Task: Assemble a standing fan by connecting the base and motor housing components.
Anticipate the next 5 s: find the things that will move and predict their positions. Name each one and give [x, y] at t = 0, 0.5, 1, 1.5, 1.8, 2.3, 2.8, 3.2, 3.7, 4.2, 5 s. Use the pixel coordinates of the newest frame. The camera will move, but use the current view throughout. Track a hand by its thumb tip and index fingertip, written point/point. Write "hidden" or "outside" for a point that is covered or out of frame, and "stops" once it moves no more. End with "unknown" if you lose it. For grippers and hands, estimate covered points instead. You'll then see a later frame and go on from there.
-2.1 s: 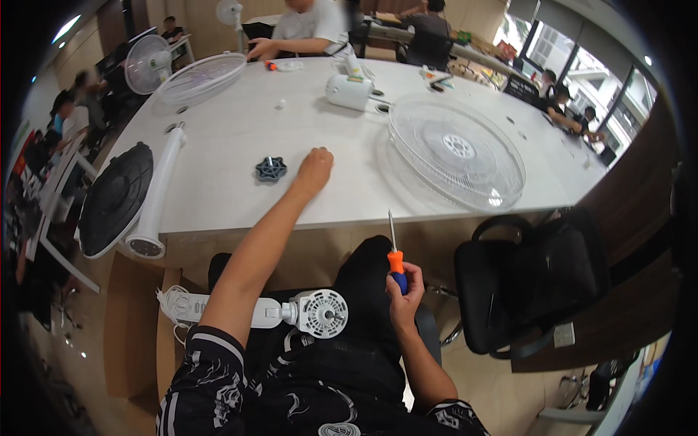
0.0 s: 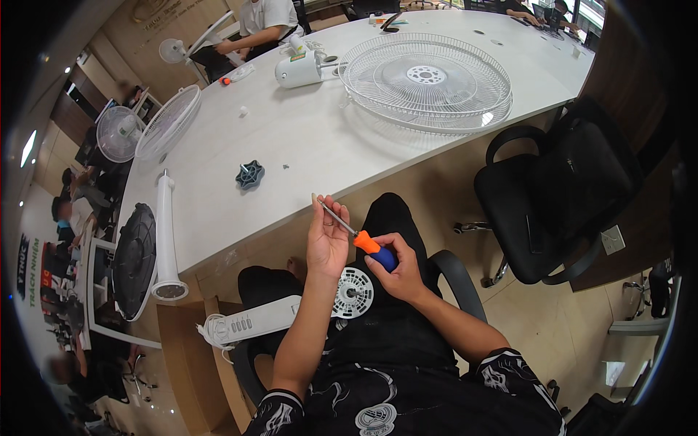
orange and blue screwdriver: hidden [373, 234] [422, 271] [397, 281] [391, 282] [387, 283] [379, 278] stops
white fan motor housing with control column: [290, 312] [290, 312] [310, 303] stops
small metal screw: [317, 198] [323, 198] [376, 274] [369, 283] [368, 284] [368, 284] [365, 283] [363, 286] stops
left hand: [312, 204]/[320, 199] [291, 231]/[306, 209] [335, 322]/[323, 277] stops

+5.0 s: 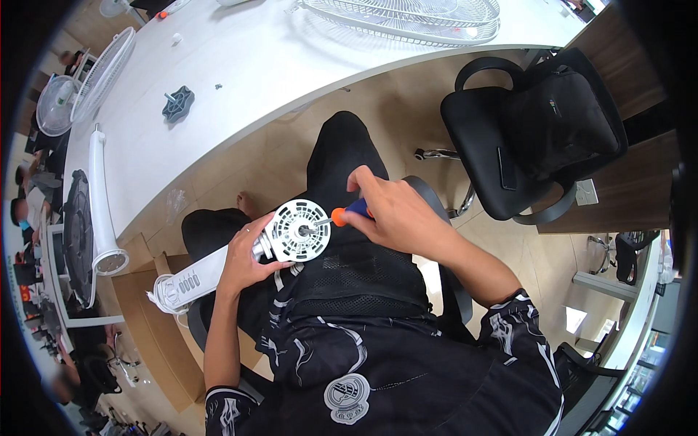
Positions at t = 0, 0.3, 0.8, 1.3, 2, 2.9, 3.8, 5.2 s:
orange and blue screwdriver: [339, 217] [340, 217] [334, 217] [337, 218] [359, 214] [368, 153] [325, 169] [324, 186]
white fan motor housing with control column: [258, 251] [258, 251] [257, 250] [256, 250] [253, 250] [230, 265] stops
small metal screw: [218, 86] [218, 86] [218, 86] [218, 86] [218, 86] hidden [265, 136] [263, 171]
right hand: [350, 218]/[361, 188] [353, 221]/[362, 193] [348, 218]/[354, 187] [346, 218]/[358, 187] [365, 217]/[388, 191] [390, 149]/[382, 168] [348, 168]/[340, 177] [342, 194]/[343, 188]

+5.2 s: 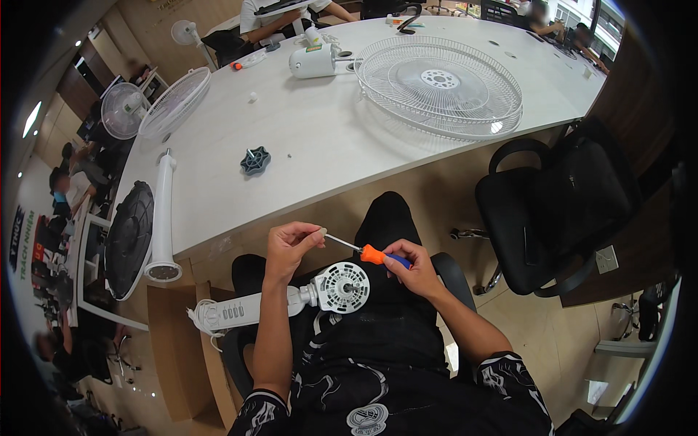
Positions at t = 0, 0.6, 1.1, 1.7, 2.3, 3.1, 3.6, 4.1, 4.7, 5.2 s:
orange and blue screwdriver: [370, 254] [367, 266] [366, 267] [392, 255] [401, 241] [420, 236] stops
white fan motor housing with control column: [292, 300] [292, 300] [292, 300] [290, 300] [299, 300] [305, 316] [307, 305] [300, 309] [290, 312] [290, 312]
small metal screw: [324, 234] [315, 264] [309, 262] [351, 272] hidden hidden hidden hidden hidden hidden
left hand: [320, 235]/[320, 230] [313, 266]/[312, 262] [312, 278]/[312, 256] [336, 321]/[328, 267] [350, 259]/[351, 270] [334, 272]/[340, 275] [320, 301]/[332, 272] [304, 311]/[323, 275] [325, 272]/[318, 282] [335, 290]/[328, 285]
right hand: [384, 262]/[385, 257] [382, 270]/[385, 261] [381, 271]/[384, 264] [405, 253]/[414, 233] [417, 237]/[426, 223] [433, 231]/[444, 219] [435, 233]/[448, 221] stops

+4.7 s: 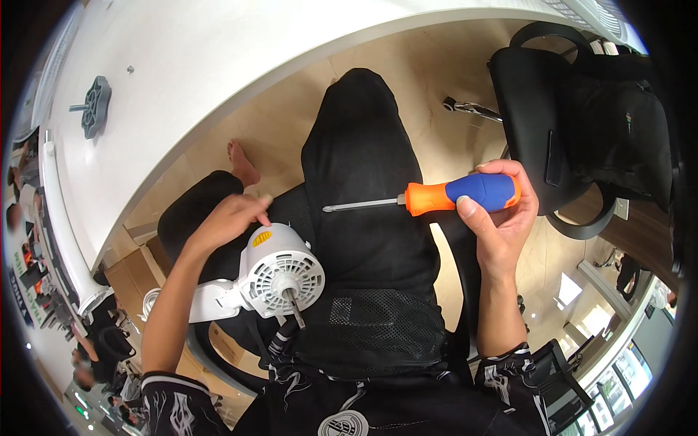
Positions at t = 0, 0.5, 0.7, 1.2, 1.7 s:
orange and blue screwdriver: [423, 198] [431, 188] [428, 189] [360, 233] [316, 236]
small metal screw: hidden hidden hidden [252, 230] [233, 224]
left hand: [269, 214]/[264, 222] [292, 222]/[282, 211] [296, 220]/[288, 212] [226, 228]/[238, 221] [220, 229]/[229, 219]
right hand: [456, 202]/[482, 168] [463, 193]/[488, 162] [459, 190]/[483, 163] [404, 247]/[431, 208] [354, 249]/[378, 219]

